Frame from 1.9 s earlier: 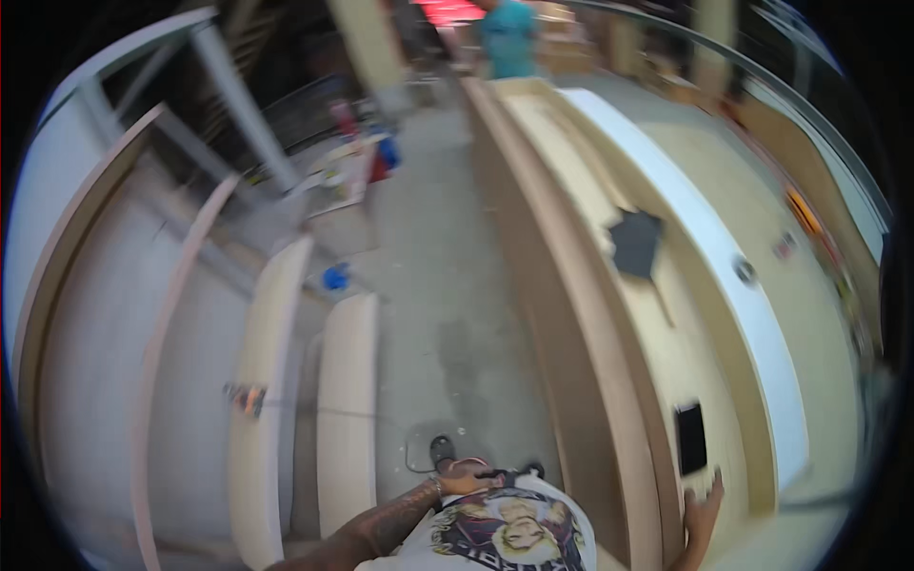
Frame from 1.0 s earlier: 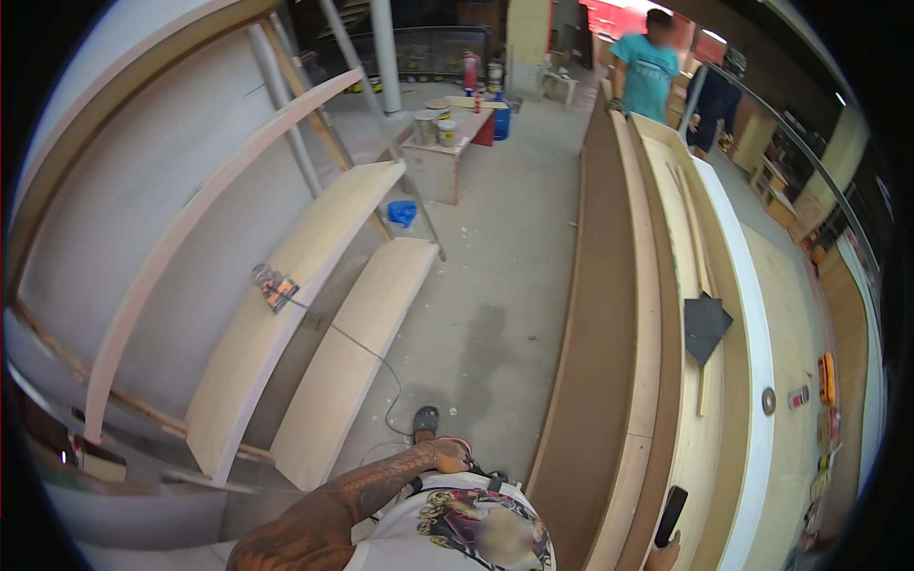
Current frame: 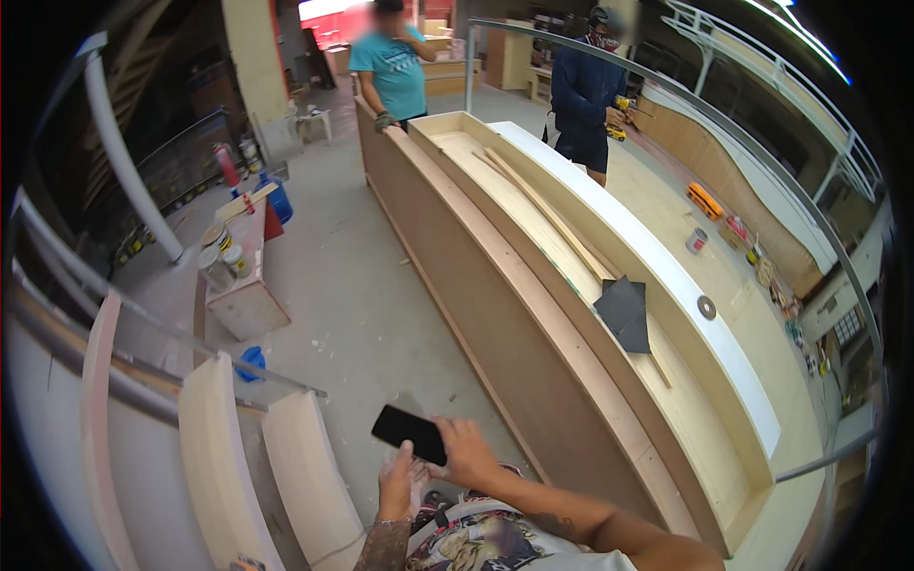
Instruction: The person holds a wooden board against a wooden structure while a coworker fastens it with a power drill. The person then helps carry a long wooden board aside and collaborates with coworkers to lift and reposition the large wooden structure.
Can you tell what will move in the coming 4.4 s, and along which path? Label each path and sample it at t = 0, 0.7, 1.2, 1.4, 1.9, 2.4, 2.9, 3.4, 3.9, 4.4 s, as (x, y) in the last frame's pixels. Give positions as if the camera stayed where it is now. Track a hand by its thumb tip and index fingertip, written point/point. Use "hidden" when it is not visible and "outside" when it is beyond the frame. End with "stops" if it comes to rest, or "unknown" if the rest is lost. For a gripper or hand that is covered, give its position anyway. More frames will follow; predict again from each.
black smartphone: (410, 434) (292, 289) (225, 265) (208, 268) (209, 270) (202, 261) hidden hidden hidden hidden
black sandpaper sheets: (624, 313) (624, 313) (624, 313) (624, 313) (624, 313) (624, 313) (624, 313) (624, 313) (604, 287) (728, 445)
left hand: (413, 449)/(413, 440) (304, 323)/(312, 331) (232, 272)/(235, 279) (215, 269)/(215, 279) (216, 273)/(205, 286) (232, 270)/(223, 277) (438, 228)/(439, 212) (558, 280)/(550, 275) (593, 260)/(597, 261) (725, 398)/(725, 395)
right hand: (433, 465)/(442, 416) (339, 339)/(318, 310) (450, 324)/(458, 317) (445, 332)/(456, 336) (393, 331)/(405, 333) (400, 339)/(415, 344) (434, 398)/(443, 403) (395, 479)/(392, 477) (445, 493)/(445, 496) (625, 518)/(627, 546)

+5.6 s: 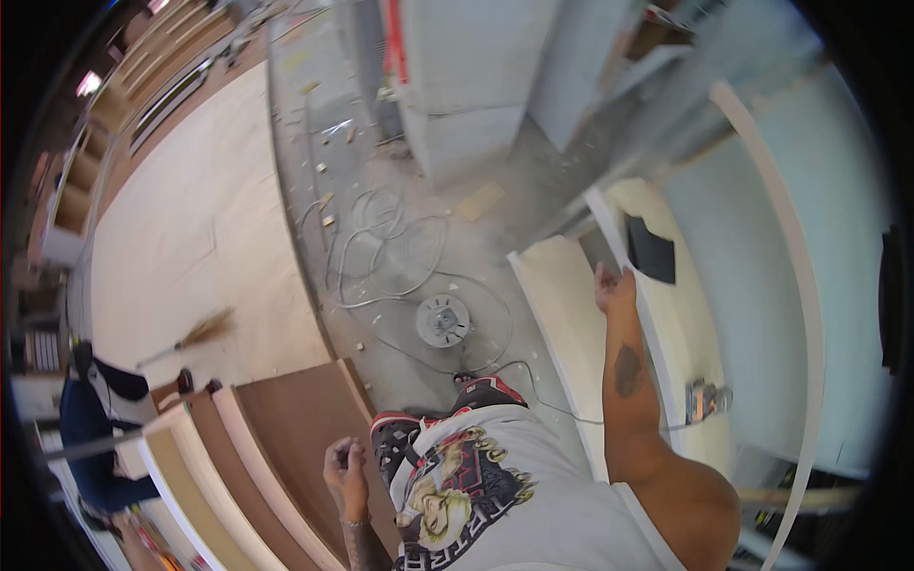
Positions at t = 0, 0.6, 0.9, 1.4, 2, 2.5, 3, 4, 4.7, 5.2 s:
long brown wooden board: (300, 457) (300, 457) (300, 457) (300, 457) (300, 457) outside outside outside outside outside
left hand: (353, 446)/(350, 441) (249, 469)/(231, 475) (246, 457)/(231, 473) (249, 461)/(242, 470) (266, 483)/(279, 515) (293, 500)/(316, 486) (285, 496)/(315, 488) (285, 493)/(327, 490) (289, 496)/(329, 494) (295, 505)/(330, 501)
right hand: (626, 267)/(608, 268) (248, 362)/(247, 355) (178, 382)/(178, 365) (198, 397)/(186, 397) (194, 410)/(178, 416) (194, 406)/(177, 415) (196, 406)/(184, 417) (196, 411)/(179, 412) (198, 414)/(181, 413) (234, 362)/(249, 362)

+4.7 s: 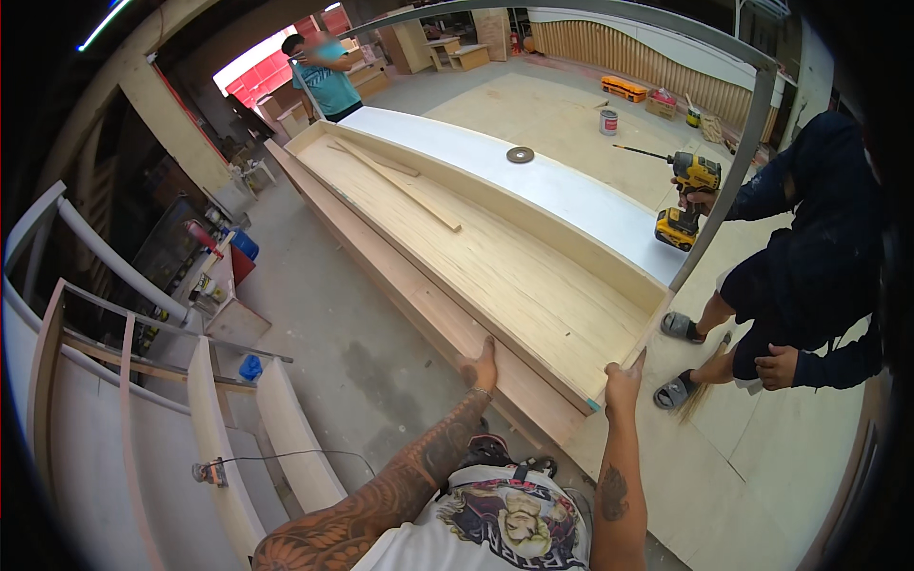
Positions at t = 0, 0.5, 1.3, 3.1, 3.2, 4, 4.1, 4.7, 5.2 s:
long brown wooden board: (386, 271) (399, 279) (423, 310) (410, 283) (410, 284) (410, 285) (415, 288) (408, 287) (400, 282)
left hand: (491, 338)/(465, 352) (483, 331)/(463, 345) (515, 377)/(515, 385) (522, 384)/(524, 394) stops
right hand: (611, 369)/(641, 344) (613, 423)/(604, 424) (556, 423)/(544, 412) (566, 430)/(558, 423) (565, 430)/(558, 423) (564, 429)/(549, 423) (557, 426)/(548, 422) (555, 428)/(548, 430) (559, 427)/(552, 431)

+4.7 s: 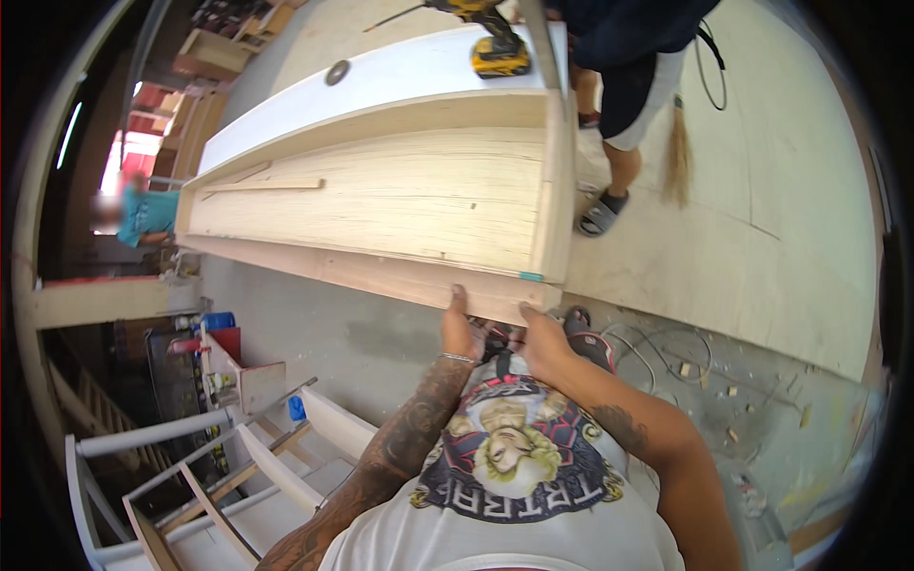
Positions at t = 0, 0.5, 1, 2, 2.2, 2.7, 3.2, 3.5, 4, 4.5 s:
long brown wooden board: (321, 266) (302, 271) (290, 271) (278, 266) (286, 263) (291, 262) (302, 260) (309, 271) (308, 267) (295, 270)
right hand: (521, 305)/(516, 310) (525, 301)/(523, 307) (528, 300)/(525, 307) (527, 301)/(528, 309) (529, 300)/(547, 314) (530, 308)/(547, 318) (536, 300)/(550, 315) stops

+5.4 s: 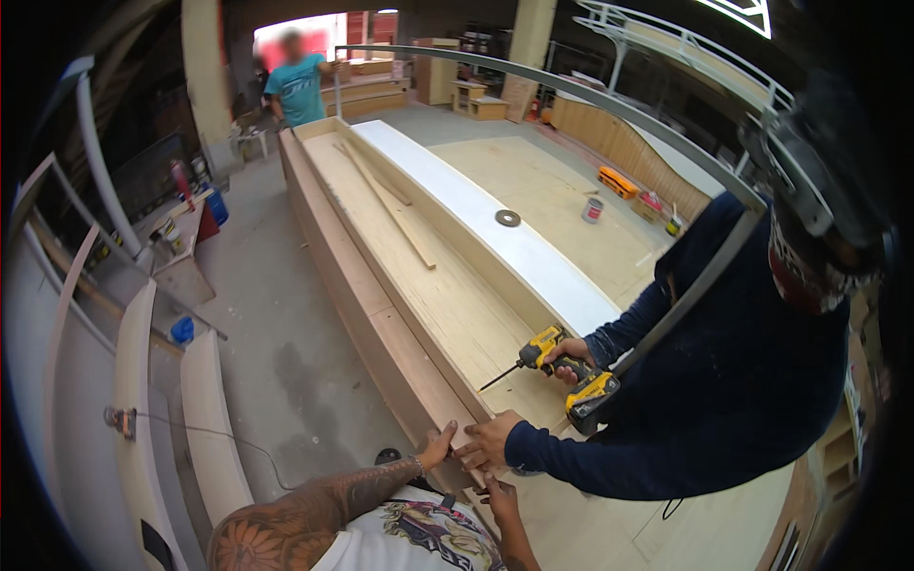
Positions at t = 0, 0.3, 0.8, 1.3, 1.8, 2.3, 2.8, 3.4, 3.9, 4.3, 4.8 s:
long brown wooden board: (347, 285) (346, 294) (354, 301) (357, 310) (357, 314) (367, 310) (362, 319) (362, 318) (367, 315) (364, 323) (352, 317)
left hand: (454, 421)/(449, 440) (452, 422)/(454, 445) (451, 426)/(450, 448) (448, 429)/(451, 451) (449, 430)/(450, 453) (448, 428)/(448, 450) (448, 432)/(452, 451) (449, 431)/(452, 449) (444, 438)/(451, 453) (437, 444)/(441, 458) (441, 443)/(449, 455)
right hand: (485, 476)/(480, 484) (490, 475)/(483, 483) (490, 480)/(482, 490) (485, 482)/(474, 491) (484, 482)/(475, 492) (481, 482)/(472, 491) (483, 485)/(474, 496) (483, 483)/(473, 495) (475, 495)/(470, 507) (465, 496)/(461, 511) (477, 486)/(494, 482)

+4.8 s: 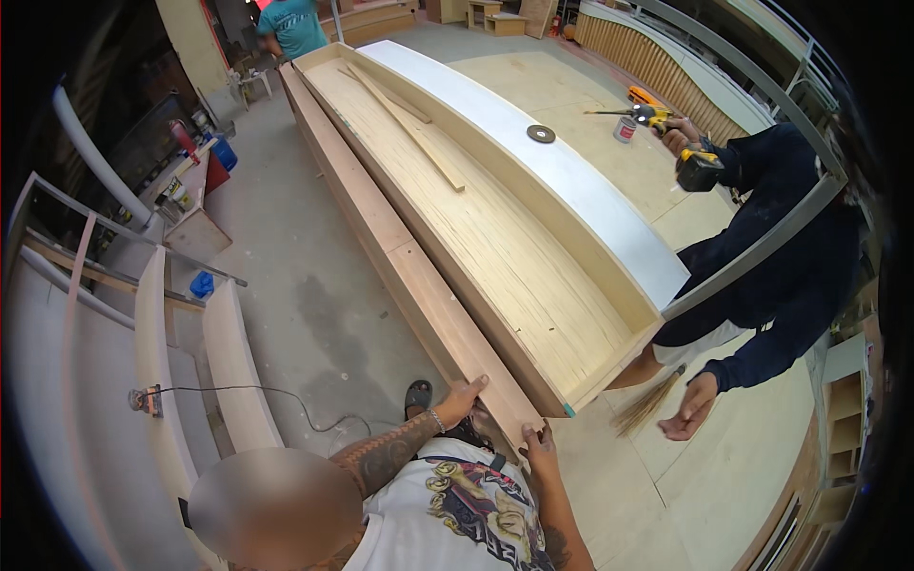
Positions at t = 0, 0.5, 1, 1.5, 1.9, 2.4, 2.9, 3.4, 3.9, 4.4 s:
long brown wooden board: (377, 236) (376, 220) (363, 208) stops
left hand: (486, 376)/(495, 389) (491, 372)/(495, 386) (433, 285)/(423, 298) (443, 281)/(413, 294) (458, 283)/(423, 297) stops
right hand: (526, 426)/(543, 419) (527, 419)/(532, 421) (530, 413)/(518, 437) (529, 414)/(514, 431) (534, 415)/(519, 433) (541, 417)/(526, 425) (543, 418)/(530, 423) (542, 415)/(530, 421) (541, 417)/(525, 425) (539, 417)/(524, 427)

